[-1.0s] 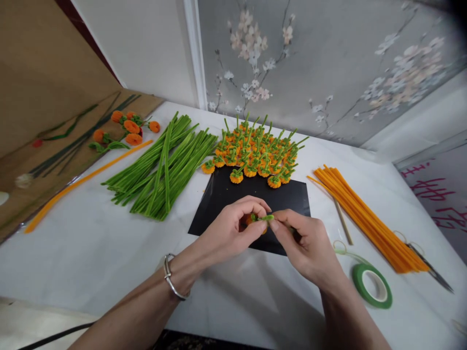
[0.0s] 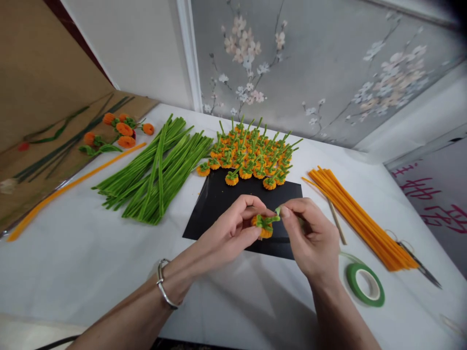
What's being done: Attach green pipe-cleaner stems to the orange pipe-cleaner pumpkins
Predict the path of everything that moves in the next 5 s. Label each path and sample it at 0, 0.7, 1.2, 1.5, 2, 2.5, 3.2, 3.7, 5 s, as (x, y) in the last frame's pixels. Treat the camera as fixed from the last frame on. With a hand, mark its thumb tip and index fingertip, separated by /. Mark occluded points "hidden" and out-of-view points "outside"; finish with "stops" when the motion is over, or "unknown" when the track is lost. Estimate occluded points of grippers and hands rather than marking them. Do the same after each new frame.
orange pipe-cleaner pumpkin sprig with green stem: (263, 225) (267, 228) (263, 222) (262, 221) (255, 218) (257, 219) (259, 214) (260, 218) (264, 220)
left hand: (262, 230)/(266, 214) (262, 226)/(263, 213) (260, 220)/(265, 219) (260, 218)/(263, 220) (255, 221)/(260, 212) (253, 225)/(267, 214) (266, 223)/(266, 209) (261, 222)/(268, 218) (263, 232)/(276, 211)
right hand: (285, 212)/(280, 217) (276, 219)/(271, 225) (273, 218)/(265, 220) (270, 219)/(265, 222) (266, 222)/(260, 225) (267, 222)/(260, 222) (278, 217)/(267, 219) (269, 221)/(264, 223) (272, 216)/(263, 222)

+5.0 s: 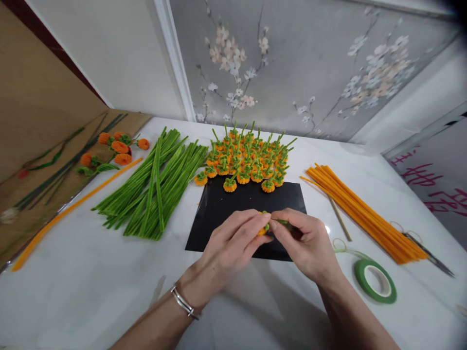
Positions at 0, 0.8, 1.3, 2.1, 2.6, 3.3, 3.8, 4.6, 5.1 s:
orange pipe-cleaner pumpkin sprig with green stem: (264, 227) (261, 224) (261, 222) (262, 220) (262, 221) (259, 217) (263, 223) stops
left hand: (265, 239)/(275, 217) (266, 226)/(267, 214) (266, 229)/(269, 213) (265, 228)/(270, 211) (266, 229)/(270, 212) (260, 219)/(260, 206) (264, 230)/(268, 217) (246, 206)/(260, 204) (260, 230)/(268, 223)

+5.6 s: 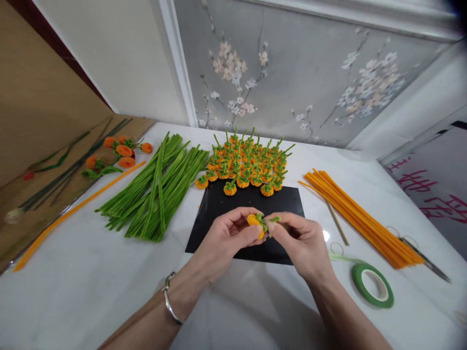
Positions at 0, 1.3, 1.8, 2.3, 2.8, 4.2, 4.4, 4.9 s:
orange pipe-cleaner pumpkin sprig with green stem: (257, 225) (251, 230) (254, 248) (257, 230) (253, 244) (249, 229) (250, 230) (253, 238)
left hand: (264, 228)/(263, 217) (262, 231)/(259, 221) (266, 239)/(265, 245) (253, 227)/(263, 235) (263, 236)/(268, 243) (260, 234)/(263, 231) (260, 231)/(266, 230) (256, 227)/(265, 241)
right hand: (269, 224)/(264, 225) (262, 229)/(259, 228) (267, 229)/(263, 240) (266, 227)/(261, 231) (268, 230)/(260, 228) (270, 224)/(267, 232) (271, 225)/(266, 231) (265, 226)/(263, 231)

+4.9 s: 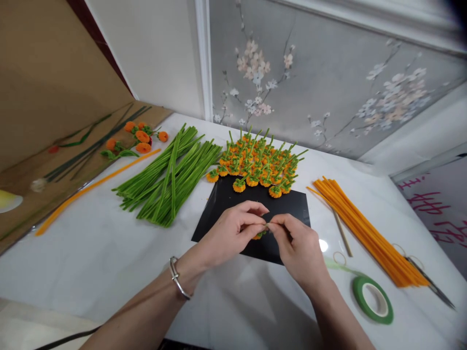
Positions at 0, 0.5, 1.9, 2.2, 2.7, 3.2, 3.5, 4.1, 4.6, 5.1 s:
orange pipe-cleaner pumpkin sprig with green stem: (259, 233) (261, 225) (256, 230) (258, 233) (256, 241) (255, 239) (256, 230) (259, 228) (252, 224) (265, 225)
left hand: (263, 223)/(271, 237) (257, 221)/(267, 231) (257, 223)/(261, 232) (268, 224)/(270, 210) (270, 227)/(270, 237) (270, 229)/(270, 235) (268, 230)/(268, 236) (265, 224)/(271, 225) (262, 220)/(268, 224) (263, 223)/(268, 231)
right hand: (272, 223)/(270, 228) (273, 225)/(267, 226) (268, 229)/(261, 235) (281, 224)/(272, 230) (276, 227)/(268, 226) (278, 226)/(273, 230) (278, 226)/(274, 231) (279, 223)/(271, 221) (275, 225)/(267, 226) (276, 222)/(271, 230)

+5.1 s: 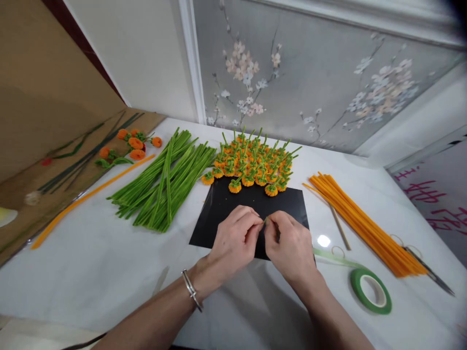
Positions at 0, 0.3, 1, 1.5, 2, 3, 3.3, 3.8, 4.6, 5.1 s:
orange pipe-cleaner pumpkin sprig with green stem: (261, 225) (246, 223) (245, 216) (243, 223) (253, 235) (248, 225) (247, 223) (250, 227) (251, 237) (251, 238)
left hand: (258, 223)/(264, 231) (259, 218)/(261, 226) (261, 216)/(264, 216) (259, 222)/(255, 214) (261, 217)/(264, 210) (261, 228)/(267, 219) (262, 218)/(263, 218) (256, 210)/(258, 209) (265, 222)/(268, 234) (264, 223)/(266, 233)
right hand: (272, 221)/(268, 229) (270, 216)/(265, 220) (282, 210)/(273, 207) (266, 220)/(261, 213) (273, 219)/(262, 223) (270, 221)/(264, 226) (268, 215)/(261, 220) (277, 209)/(268, 200) (271, 212)/(263, 218) (265, 215)/(261, 223)

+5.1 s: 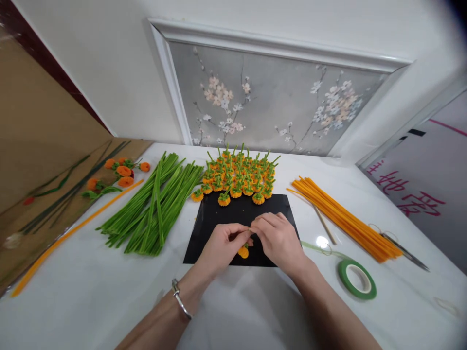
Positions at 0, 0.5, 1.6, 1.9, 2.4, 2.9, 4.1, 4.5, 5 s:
orange pipe-cleaner pumpkin sprig with green stem: (244, 249) (243, 233) (238, 235) (240, 236) (241, 241) (241, 246) (239, 254) (242, 260) (242, 261)
small metal scissors: (408, 254) (408, 254) (408, 254) (408, 254) (391, 233) (384, 206) (256, 234) (260, 240) (262, 241)
left hand: (254, 232)/(257, 241) (249, 234)/(253, 237) (247, 219)/(246, 215) (251, 218)/(247, 214) (251, 221)/(250, 221) (246, 222)/(249, 227) (253, 231)/(256, 236) (257, 238)/(260, 249) (258, 240)/(260, 251)
right hand: (254, 224)/(252, 232) (253, 226)/(254, 236) (388, 205)/(376, 192) (419, 232)/(411, 231) (397, 239)/(388, 237) (392, 215)/(394, 208) (264, 236)/(256, 237) (266, 242)/(259, 249) (268, 243)/(257, 244)

